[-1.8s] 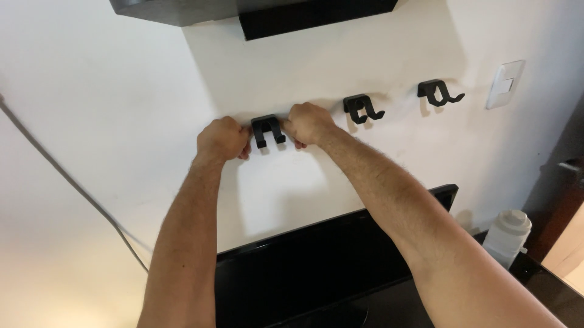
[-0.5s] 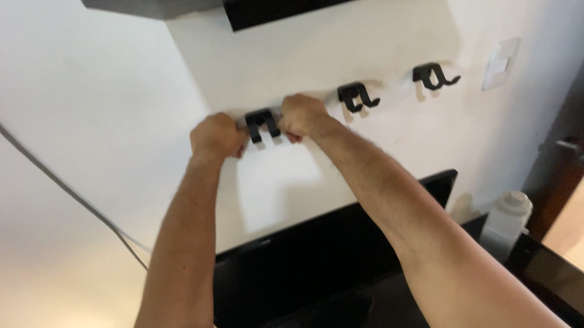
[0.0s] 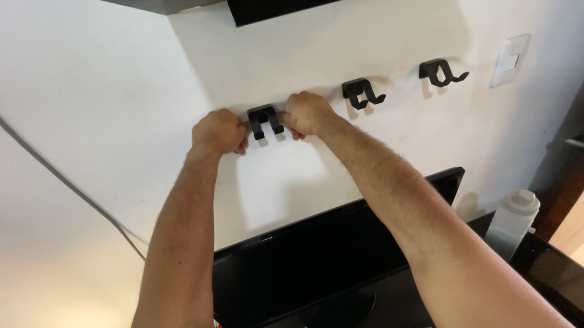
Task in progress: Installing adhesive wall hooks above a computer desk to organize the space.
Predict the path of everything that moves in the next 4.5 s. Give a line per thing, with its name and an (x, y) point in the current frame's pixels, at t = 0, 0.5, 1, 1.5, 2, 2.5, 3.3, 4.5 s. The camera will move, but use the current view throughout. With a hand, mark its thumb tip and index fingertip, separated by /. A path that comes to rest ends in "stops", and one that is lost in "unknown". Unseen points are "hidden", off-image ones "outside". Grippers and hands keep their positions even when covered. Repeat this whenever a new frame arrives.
left hand: (244, 132)/(240, 138) (243, 128)/(239, 138) (245, 126)/(243, 136) (250, 126)/(251, 135) (249, 112)/(254, 122) (254, 107)/(254, 120) (251, 112)/(249, 121) (241, 97)/(243, 125)
right hand: (281, 122)/(290, 137) (278, 119)/(289, 135) (266, 101)/(267, 118) (264, 105)/(267, 114) (256, 110)/(258, 120) (254, 113)/(256, 117) (260, 106)/(262, 114) (284, 73)/(261, 114)

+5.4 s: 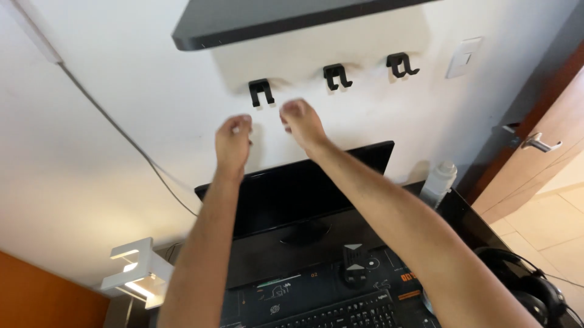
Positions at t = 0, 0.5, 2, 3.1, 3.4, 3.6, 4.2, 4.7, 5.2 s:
left hand: (250, 127)/(252, 128) outside/(279, 316) outside outside outside outside outside outside outside
right hand: (282, 120)/(285, 117) (327, 308)/(317, 294) outside outside outside outside outside outside outside

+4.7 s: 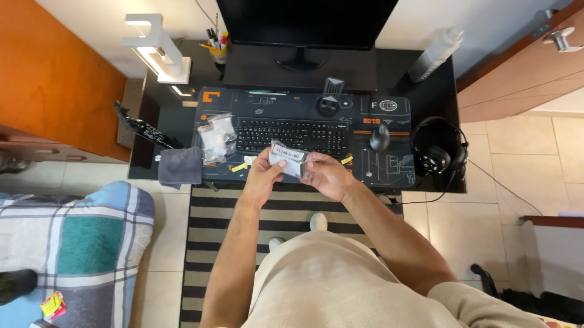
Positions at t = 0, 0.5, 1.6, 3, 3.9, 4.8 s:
clear plastic bag with white label: (289, 159) (269, 157) (295, 160) (320, 150) (318, 147) (334, 158)
left hand: (287, 160)/(284, 154) (265, 150)/(262, 151) (288, 151)/(291, 154) (305, 143)/(302, 150) (295, 144)/(299, 138) (334, 139)/(330, 133)
right hand: (302, 167)/(305, 163) (290, 172)/(291, 169) (306, 167)/(308, 163) (336, 158)/(337, 154) (344, 160)/(343, 163) (359, 149)/(356, 148)

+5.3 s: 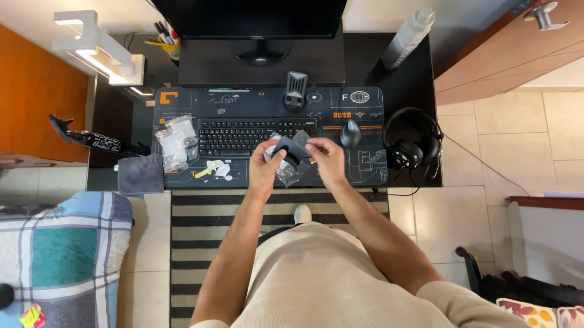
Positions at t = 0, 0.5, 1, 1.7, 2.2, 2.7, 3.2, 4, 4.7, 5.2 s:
clear plastic bag with white label: (287, 168) (283, 168) (279, 167) (283, 167) (284, 167) (286, 166) (283, 164) (277, 150) (284, 161) (290, 177)
black curved headphone hook: (289, 151) (290, 152) (286, 150) (287, 150) (287, 151) (289, 150) (291, 150) (310, 159) (351, 149) (343, 161)
clear square adhesive pad: (302, 139) (309, 135) (312, 151) (316, 147) (314, 136) (313, 130) (299, 153) (313, 153) hidden hidden
left hand: (285, 151)/(277, 141) (281, 147)/(276, 143) (272, 145)/(270, 138) (271, 147)/(270, 135) (270, 147)/(271, 136) (272, 146)/(273, 135) (279, 150)/(274, 135) (278, 147)/(270, 130) (273, 158)/(268, 151) (281, 169)/(277, 164)
right hand: (308, 146)/(310, 140) (312, 143)/(317, 138) (320, 146)/(320, 153) (327, 142)/(325, 146) (321, 142)/(329, 126) (322, 143)/(326, 130) (307, 157)/(310, 149) (316, 153)/(319, 150) (359, 155)/(362, 153) (352, 163)/(354, 161)

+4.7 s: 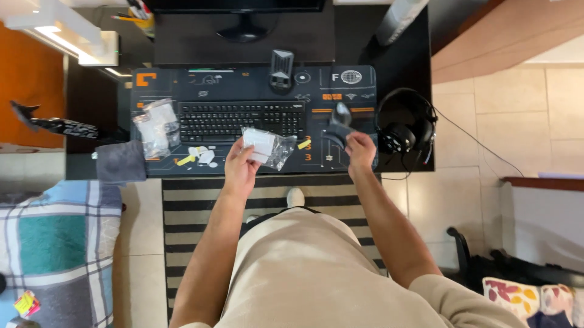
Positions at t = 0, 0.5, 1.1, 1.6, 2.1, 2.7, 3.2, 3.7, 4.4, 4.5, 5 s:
clear plastic bag with white label: (267, 148) (276, 162) (279, 159) (285, 151) (286, 154) (284, 157) (282, 159) (283, 158) (316, 128) stops
black curved headphone hook: (338, 134) (330, 146) (326, 148) (326, 148) (326, 148) (326, 148) (326, 148) (326, 148) (326, 148) (326, 152) (340, 146)
left hand: (252, 146)/(247, 138) (262, 157)/(259, 152) (269, 154)/(264, 151) (272, 152)/(267, 152) (276, 157)/(260, 155) (275, 158)/(274, 157) (260, 150)/(269, 150) (261, 154)/(264, 149) (271, 165)/(275, 164) (273, 166)/(276, 164) (293, 161)/(295, 159)
right hand: (346, 140)/(349, 137) (340, 147)/(342, 145) (346, 152)/(346, 148) (308, 152)/(310, 149) (292, 160)/(296, 155) (297, 157)/(297, 150) (292, 159)/(291, 165) (300, 159)/(300, 151) (327, 160)/(331, 152) (329, 159)/(333, 151) (344, 151)/(345, 149)

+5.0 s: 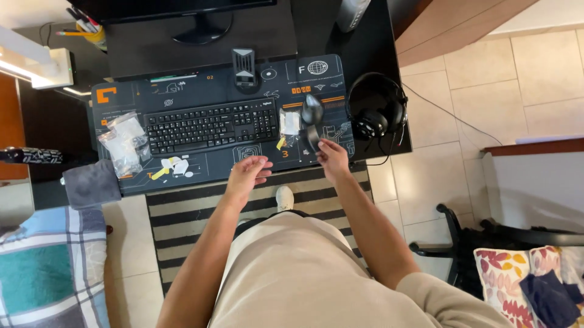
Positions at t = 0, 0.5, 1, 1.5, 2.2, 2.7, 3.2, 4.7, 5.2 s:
black curved headphone hook: (314, 138) (290, 147) (286, 152) (256, 150) (246, 142) (217, 141) (207, 149) (226, 137) (237, 144)
clear square adhesive pad: hidden hidden hidden (327, 139) (289, 132) (242, 148) (238, 152) (251, 156) (288, 147)
left hand: (266, 160)/(268, 157) (285, 156)/(281, 142) (286, 162)/(282, 148) (253, 159)/(253, 153) (247, 150)/(231, 134) (236, 160)/(235, 151) (232, 169)/(230, 162) (252, 170)/(239, 144) (242, 156)/(223, 147)
right hand: (318, 143)/(319, 141) (304, 145)/(299, 143) (307, 135)/(300, 140) (324, 146)/(331, 137) (292, 138)/(288, 128) (255, 151)/(248, 135) (239, 167)/(237, 138) (255, 167)/(252, 153) (293, 139)/(290, 139)

